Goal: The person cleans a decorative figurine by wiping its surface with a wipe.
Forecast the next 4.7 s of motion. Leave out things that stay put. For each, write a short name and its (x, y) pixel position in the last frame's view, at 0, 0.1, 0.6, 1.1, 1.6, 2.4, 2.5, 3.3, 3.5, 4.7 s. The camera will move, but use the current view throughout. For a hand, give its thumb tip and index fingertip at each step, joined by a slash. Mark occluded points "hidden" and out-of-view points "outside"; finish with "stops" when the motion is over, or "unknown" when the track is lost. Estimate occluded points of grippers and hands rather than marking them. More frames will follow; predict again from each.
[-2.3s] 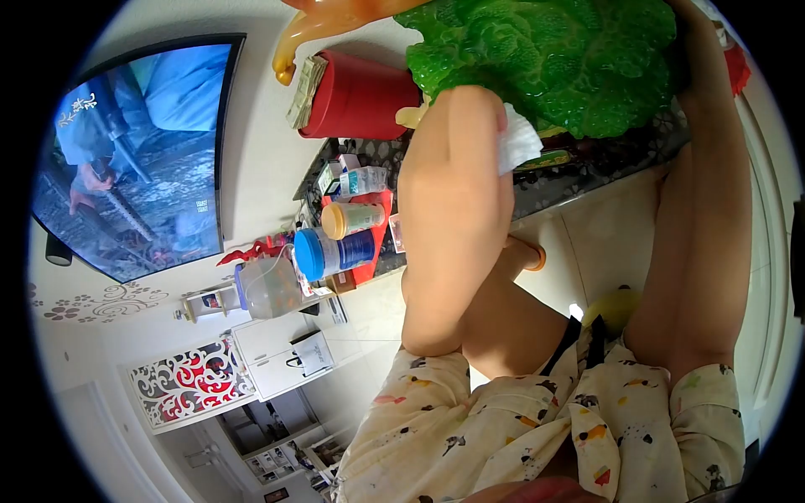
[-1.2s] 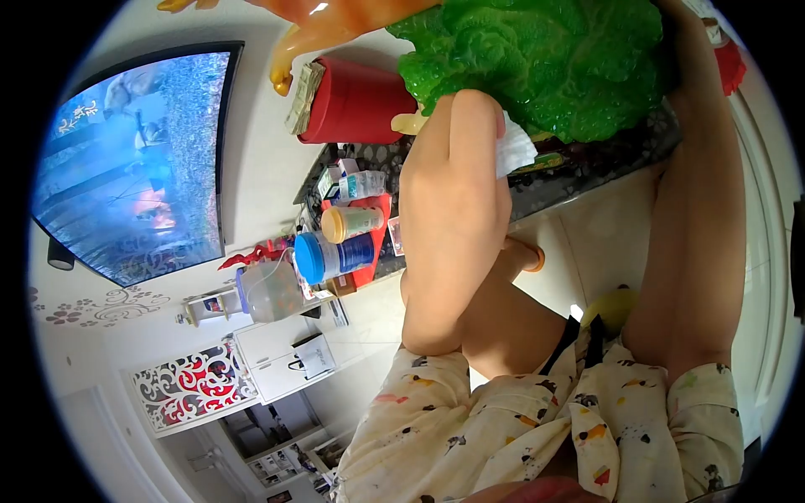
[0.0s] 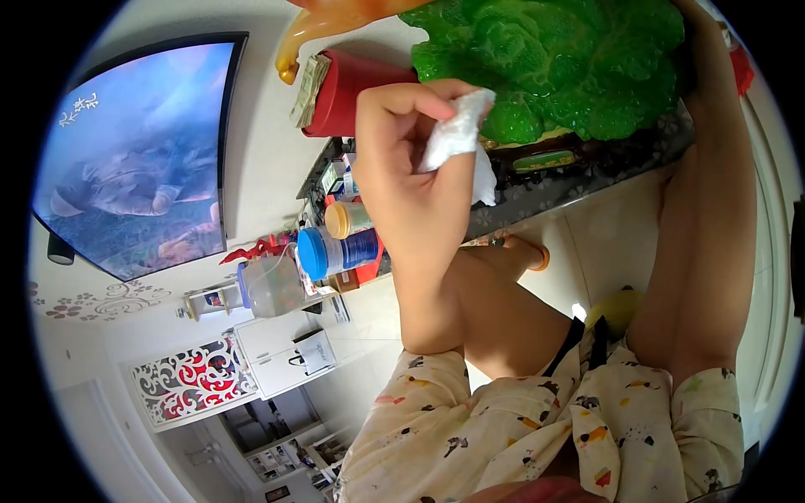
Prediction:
white wipe: (462, 138) (457, 132) (526, 137) (481, 139) (518, 131) (517, 134) (519, 134) (447, 141) (496, 128) (495, 128)
left hand: (481, 112)/(439, 103) (478, 105)/(433, 100) (475, 145)/(498, 112) (472, 112)/(459, 109) (484, 121)/(500, 96) (489, 138)/(505, 101) (483, 143)/(503, 102) (435, 152)/(447, 102) (462, 141)/(480, 102) (471, 138)/(477, 103)

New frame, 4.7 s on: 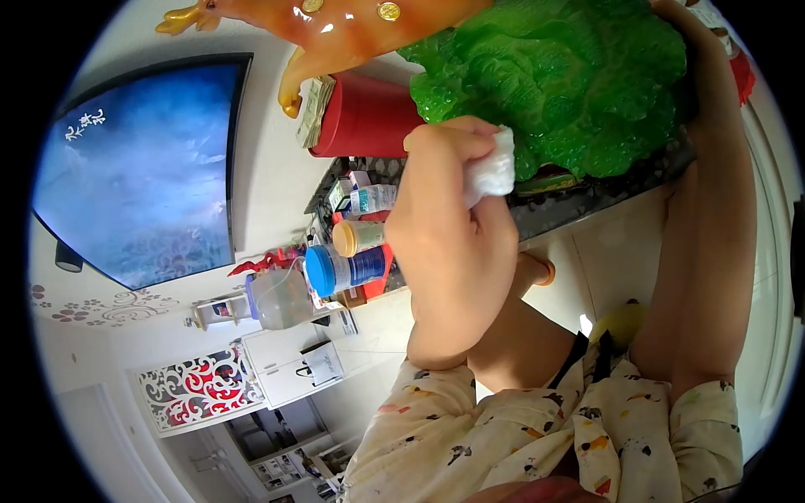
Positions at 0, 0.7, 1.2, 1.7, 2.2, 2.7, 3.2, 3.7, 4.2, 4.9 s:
white wipe: (493, 167) (523, 186) (465, 194) (558, 193) (516, 185) (490, 151) (549, 207) (474, 181) (541, 194) (550, 167)
left hand: (470, 175)/(475, 144) (493, 167)/(503, 168) (464, 168)/(450, 173) (516, 192)/(536, 181) (495, 169)/(494, 167) (509, 187)/(532, 171) (565, 239)/(558, 231) (466, 182)/(450, 166) (521, 211)/(524, 193) (532, 169)/(524, 165)
right hand: (663, 1)/outside outside outside outside (654, 0)/outside outside (650, 6)/(623, 7) (661, 4)/outside stops

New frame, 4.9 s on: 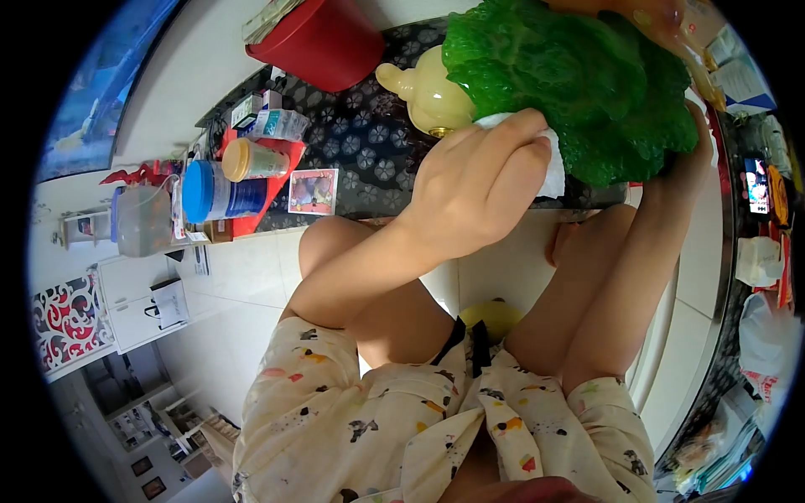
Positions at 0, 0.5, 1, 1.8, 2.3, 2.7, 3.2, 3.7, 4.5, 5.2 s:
white wipe: (550, 157) (531, 165) (533, 158) (542, 164) (530, 175) (526, 157) (545, 163) (537, 172) (541, 187) (551, 176)
left hand: (526, 151)/(531, 144) (519, 159)/(526, 149) (500, 148)/(525, 128) (527, 150)/(531, 149) (514, 158)/(527, 162) (483, 137)/(523, 130) (513, 149)/(534, 143) (523, 145)/(531, 147) (533, 167)/(542, 174) (539, 150)/(552, 150)

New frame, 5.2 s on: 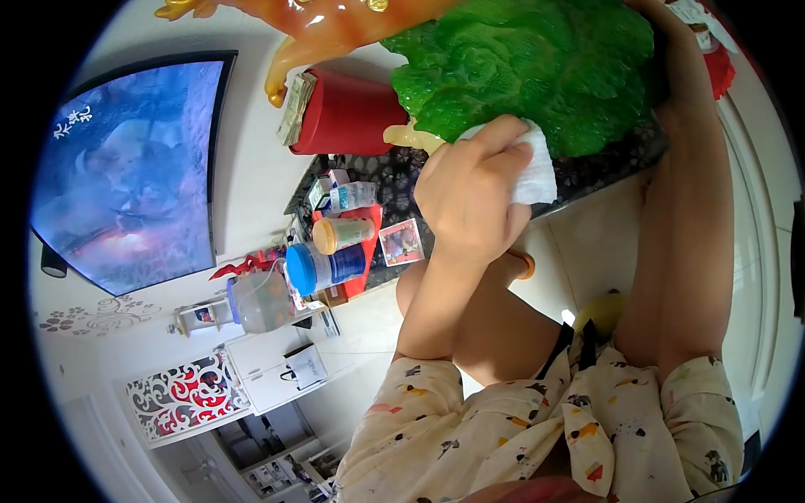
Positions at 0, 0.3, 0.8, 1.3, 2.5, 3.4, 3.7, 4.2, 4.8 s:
white wipe: (537, 167) (532, 173) (534, 166) (536, 178) (505, 178) (513, 173) (552, 172) (533, 175) (530, 182)
left hand: (522, 147)/(514, 146) (516, 149)/(512, 159) (513, 148)/(515, 145) (516, 160)/(523, 163) (502, 154)/(490, 151) (505, 153)/(507, 147) (528, 153)/(532, 149) (517, 146)/(520, 156) (524, 165)/(516, 157)
right hand: outside outside outside outside outside outside outside outside/(599, 1) outside

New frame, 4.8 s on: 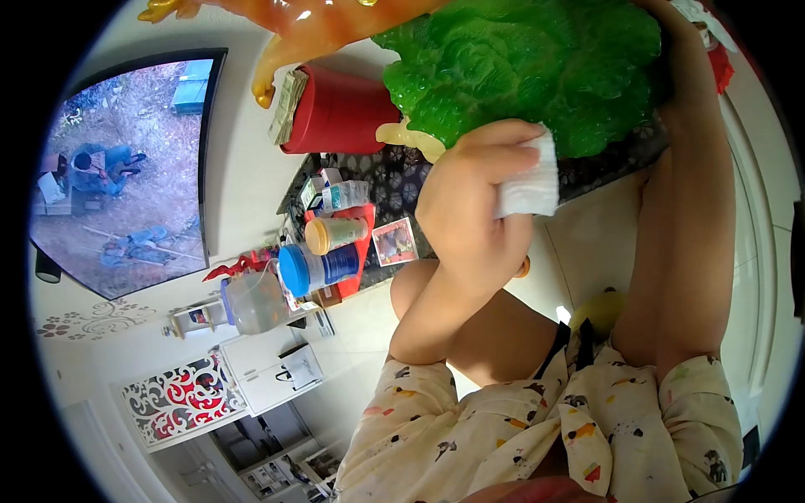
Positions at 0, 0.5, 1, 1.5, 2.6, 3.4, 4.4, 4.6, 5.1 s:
white wipe: (532, 180) (506, 177) (549, 176) (505, 162) (545, 175) (542, 180) (541, 183) (517, 176) (513, 179)
left hand: (525, 162)/(518, 154) (504, 156)/(493, 152) (515, 155)/(532, 145) (504, 145)/(501, 134) (515, 169)/(531, 152) (512, 147)/(523, 150) (534, 154)/(535, 153) (523, 147)/(517, 149) (527, 151)/(513, 146)

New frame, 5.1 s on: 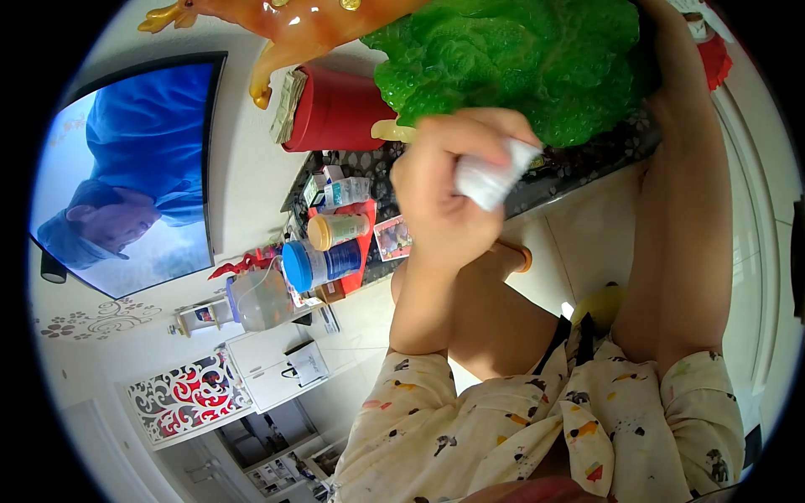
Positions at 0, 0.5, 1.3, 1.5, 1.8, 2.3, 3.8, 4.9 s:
white wipe: (496, 174) (522, 168) (533, 154) (557, 163) (484, 114) (450, 161) (538, 156) (515, 176)
left hand: (510, 145)/(493, 141) (511, 142)/(510, 139) (505, 152)/(517, 125) (497, 165)/(527, 124) (497, 158)/(542, 120) (451, 141)/(443, 124) (546, 191)/(549, 188) (519, 150)/(509, 142)

